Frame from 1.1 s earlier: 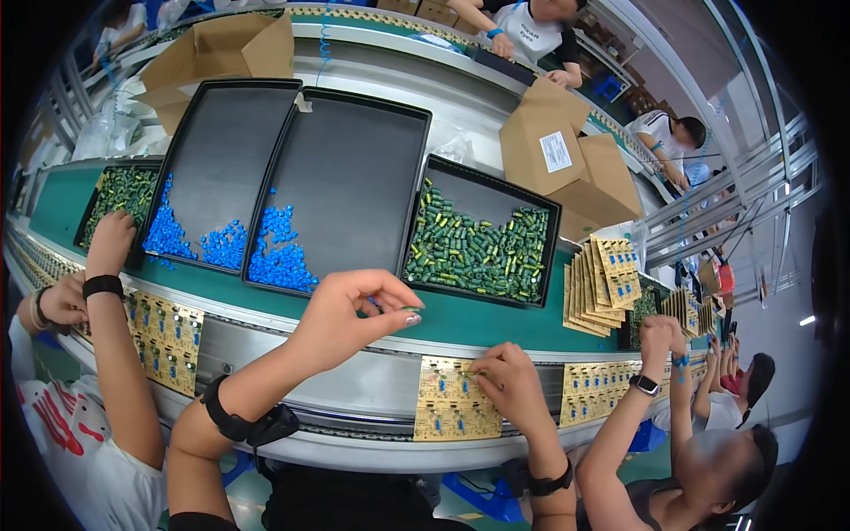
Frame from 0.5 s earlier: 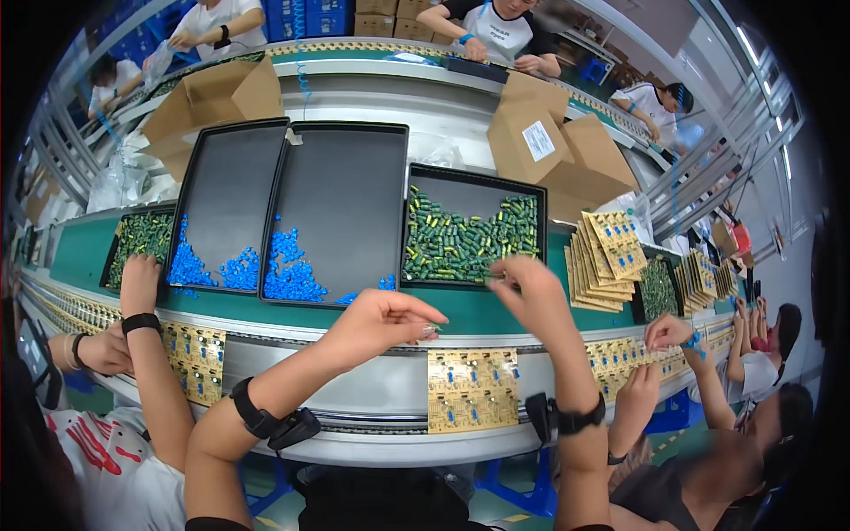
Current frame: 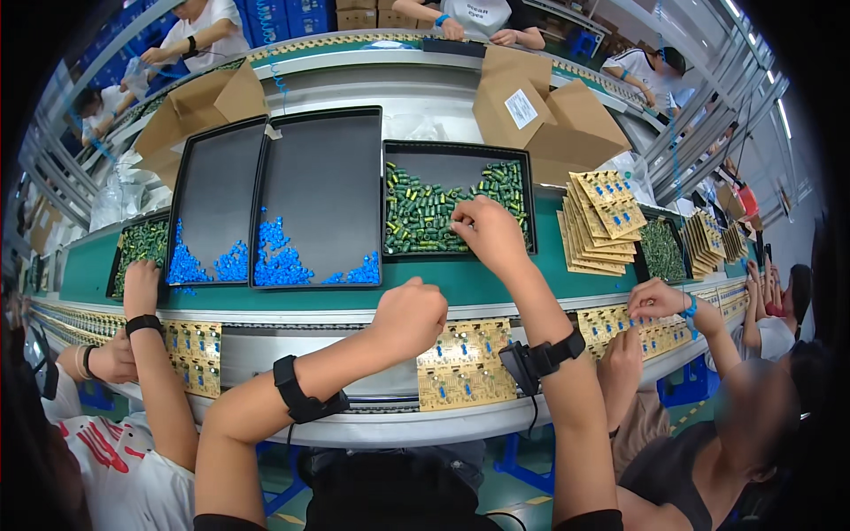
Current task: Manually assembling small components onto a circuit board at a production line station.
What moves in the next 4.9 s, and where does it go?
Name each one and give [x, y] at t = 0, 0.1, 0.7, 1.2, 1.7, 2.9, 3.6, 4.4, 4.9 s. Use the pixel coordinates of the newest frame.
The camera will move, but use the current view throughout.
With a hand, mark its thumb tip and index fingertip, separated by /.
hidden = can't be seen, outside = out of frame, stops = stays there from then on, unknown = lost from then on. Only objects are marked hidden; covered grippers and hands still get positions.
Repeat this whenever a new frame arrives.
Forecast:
small green capacitor: hidden [454, 224] [454, 221] [458, 267] [463, 329] [427, 369] [426, 381] stops
small green capacitor: hidden hidden hidden hidden hidden [407, 290] [411, 361] [402, 373] [396, 381]
small green capacitor: hidden hidden hidden hidden hidden hidden [470, 237] [465, 237] [491, 324]
left hand: [433, 326]/[435, 326] [431, 325]/[432, 326] [425, 331]/[423, 333] [425, 319]/[428, 311] [437, 244]/[439, 234] [428, 298]/[430, 292] [417, 361]/[419, 358] [407, 377]/[408, 373] [421, 287]/[436, 273]
right hand: [455, 229]/[459, 222] [455, 228]/[458, 221] [456, 226]/[454, 214] [461, 274]/[457, 261] [486, 338]/[481, 326] [463, 383]/[454, 375] [477, 238]/[487, 225] [466, 236]/[477, 230] [498, 322]/[493, 315]

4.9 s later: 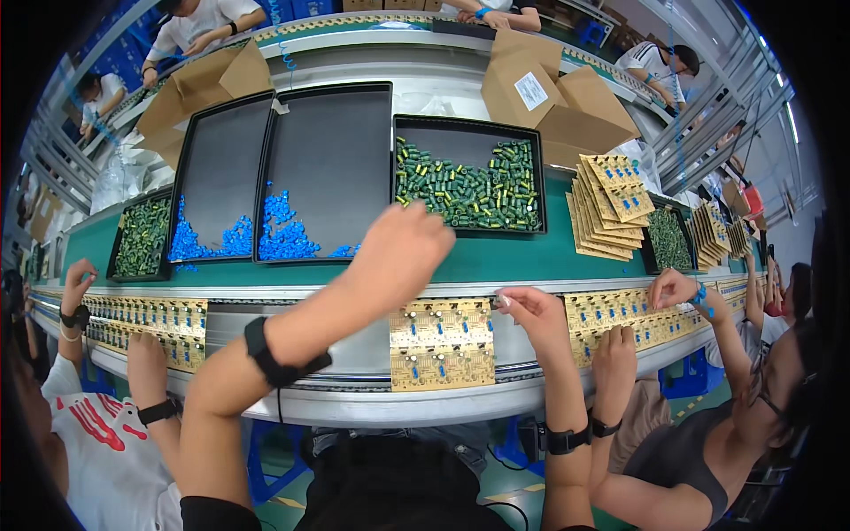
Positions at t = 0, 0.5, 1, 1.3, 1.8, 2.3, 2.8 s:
small green capacitor: [497, 300] [492, 308] [476, 307] stops
small green capacitor: hidden hidden hidden [447, 202] [460, 273] [440, 272] [445, 275]
small green capacitor: hidden hidden hidden hidden hidden [475, 206] [495, 208]
left hand: [426, 262]/[442, 248] [436, 215]/[438, 209] [434, 210]/[439, 206] [437, 214]/[438, 207] [458, 273]/[456, 272] [429, 272]/[438, 264] [446, 285]/[442, 273]
right hand: [503, 300]/[497, 292] [497, 312]/[497, 311] [486, 311]/[497, 312] [484, 308]/[499, 308] [461, 215]/[475, 198] [470, 212]/[478, 203] [496, 210]/[496, 202]

